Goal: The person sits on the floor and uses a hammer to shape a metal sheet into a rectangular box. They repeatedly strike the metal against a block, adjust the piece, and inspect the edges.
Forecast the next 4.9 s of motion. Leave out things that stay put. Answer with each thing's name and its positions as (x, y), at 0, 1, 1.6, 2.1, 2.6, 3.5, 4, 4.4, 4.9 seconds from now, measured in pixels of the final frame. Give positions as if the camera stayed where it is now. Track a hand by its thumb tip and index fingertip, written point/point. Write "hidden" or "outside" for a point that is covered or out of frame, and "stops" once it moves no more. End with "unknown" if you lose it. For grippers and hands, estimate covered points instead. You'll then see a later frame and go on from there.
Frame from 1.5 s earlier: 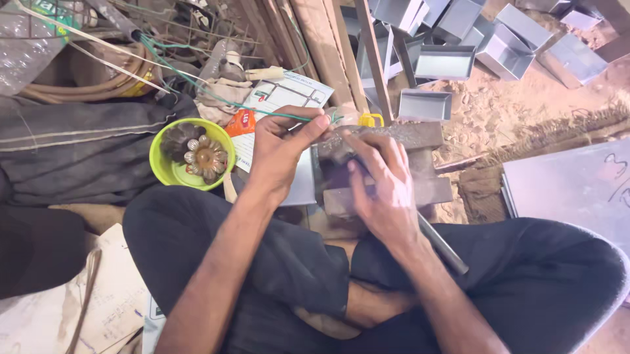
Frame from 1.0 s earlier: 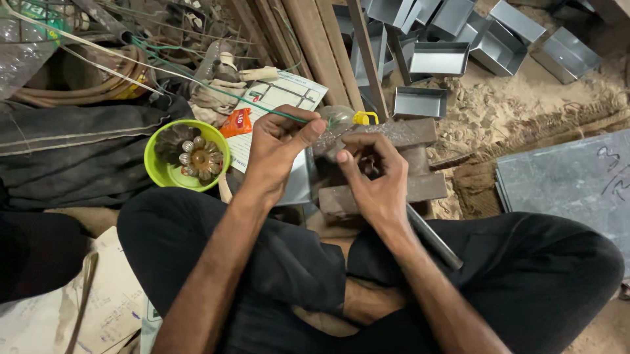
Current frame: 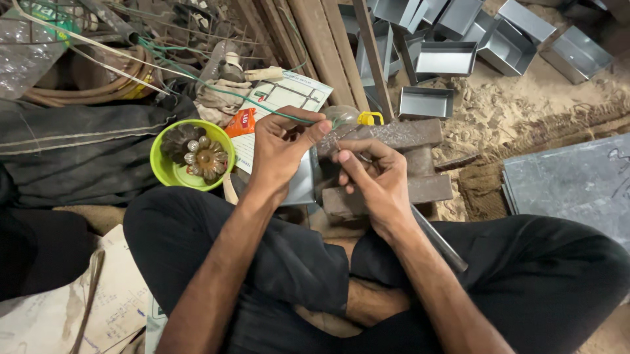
thin green wire: (241, 97) (245, 98) (243, 99) (185, 114) hidden hidden (195, 94) stops
left hand: (328, 129)/(323, 120) (325, 128)/(322, 120) (326, 129)/(322, 119) (259, 99)/(254, 92) unknown
right hand: (342, 154)/(338, 147) (330, 138)/(329, 138) (340, 133)/(342, 134) (342, 154)/(345, 157) (379, 133)/(383, 127) (379, 143)/(384, 139) (381, 144)/(388, 140) (380, 145)/(385, 140) (372, 147)/(377, 145)

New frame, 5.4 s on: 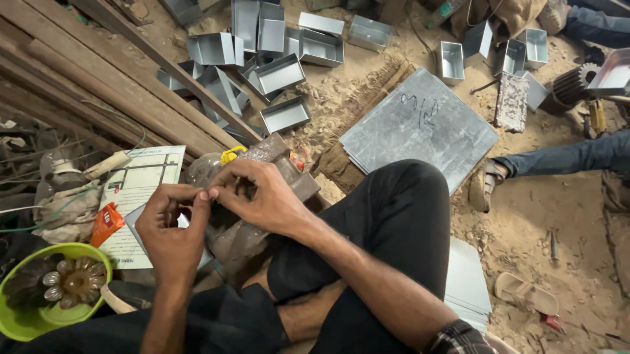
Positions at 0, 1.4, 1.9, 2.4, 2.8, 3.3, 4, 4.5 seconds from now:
folded sheet-metal box: (169, 234) (169, 234) (170, 257) (140, 251) (123, 227) (169, 219) (160, 215) (167, 193)
steel hammer: (270, 218) (270, 218) (270, 218) (246, 225) (251, 175) (270, 184) (259, 192) (279, 184)
left hand: (206, 193)/(201, 193) (141, 214)/(142, 204) (169, 233)/(105, 240) (156, 234)/(57, 237) (106, 240)/(109, 207) (197, 241)/(149, 195) (187, 242)/(117, 193) (194, 229)/(88, 193)
right hand: (213, 194)/(218, 185) (281, 136)/(277, 116) (262, 155)/(266, 157) (222, 235)/(226, 215) (237, 191)/(245, 175) (266, 197)/(290, 158) (249, 201)/(254, 175) (259, 179)/(259, 183)

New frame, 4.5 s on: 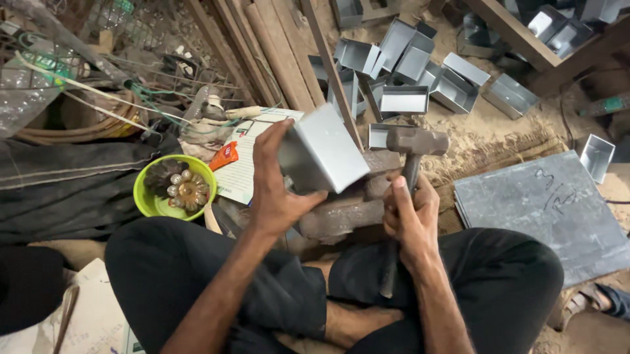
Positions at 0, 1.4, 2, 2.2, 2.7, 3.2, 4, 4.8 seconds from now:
folded sheet-metal box: (323, 152) (346, 160) (329, 191) (327, 158) (303, 173) (285, 162) (297, 158) (258, 153)
steel hammer: (406, 192) (384, 187) (335, 204) (330, 210) (427, 198) (382, 188) (353, 209) (367, 198)
left hand: (327, 191)/(288, 124) (348, 184)/(347, 130) (349, 171)/(346, 123) (339, 168)/(328, 124) (264, 166)/(303, 148) (286, 165)/(260, 117) (306, 185)/(275, 122) (213, 137)/(248, 124)
right hand: (399, 179)/(391, 182) (369, 199)/(390, 202) (335, 233)/(342, 208) (326, 239)/(336, 196) (449, 180)/(435, 167) (369, 190)/(384, 162) (345, 209)/(348, 185) (359, 202)/(373, 181)

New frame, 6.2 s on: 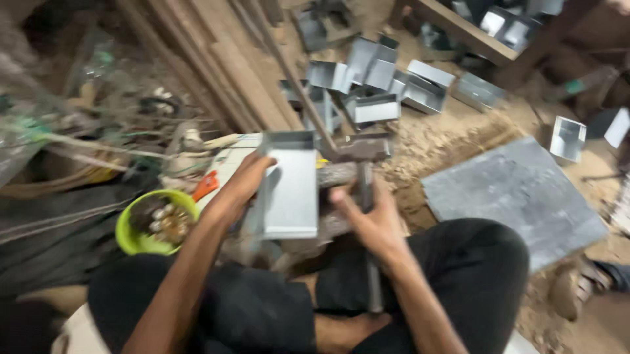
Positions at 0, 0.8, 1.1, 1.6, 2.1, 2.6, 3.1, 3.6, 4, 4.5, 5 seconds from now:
folded sheet-metal box: (289, 185) (290, 198) (289, 202) (294, 205) (295, 201) (297, 201) (297, 203) (295, 203) (296, 203) (301, 194) (302, 193)
steel hammer: (367, 205) (356, 219) (351, 219) (352, 222) (354, 222) (353, 217) (354, 223) (353, 223) (356, 223) (359, 218) (359, 218)
left hand: (273, 161)/(282, 161) (286, 177)/(266, 169) (286, 181)/(270, 172) (294, 184)/(266, 170) (299, 181)/(267, 171) (299, 182)/(273, 167) (297, 182)/(278, 168) (294, 183)/(272, 164) (295, 184)/(283, 173) (302, 178)/(295, 171) (303, 179)/(295, 169)
right hand: (336, 199)/(351, 185) (323, 218)/(340, 200) (317, 223)/(341, 197) (325, 222)/(343, 198) (326, 221)/(362, 191) (328, 221)/(348, 197) (325, 220)/(346, 200) (325, 220)/(345, 201) (326, 221)/(346, 201) (332, 219)/(350, 197) (332, 218)/(351, 197)

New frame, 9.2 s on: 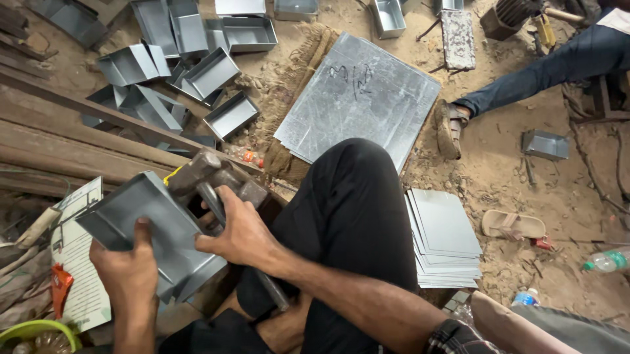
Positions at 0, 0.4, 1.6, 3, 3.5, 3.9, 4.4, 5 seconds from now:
steel hammer: (226, 222) (226, 223) (342, 139) (342, 139) (344, 142) (346, 145) (324, 152) (314, 154)
left hand: (145, 219)/(130, 212) (145, 220)/(128, 211) (152, 219)/(127, 214) (151, 220)/(127, 216) (148, 219)/(117, 216) (146, 220)/(119, 219) (149, 220)/(119, 218) (148, 219)/(125, 217)
right hand: (196, 240)/(209, 207) (194, 241)/(210, 201) (364, 126)/(350, 110) (331, 117)/(349, 106) (329, 129)/(355, 111) (333, 127)/(353, 109) (309, 138)/(326, 124) (293, 155)/(320, 122)

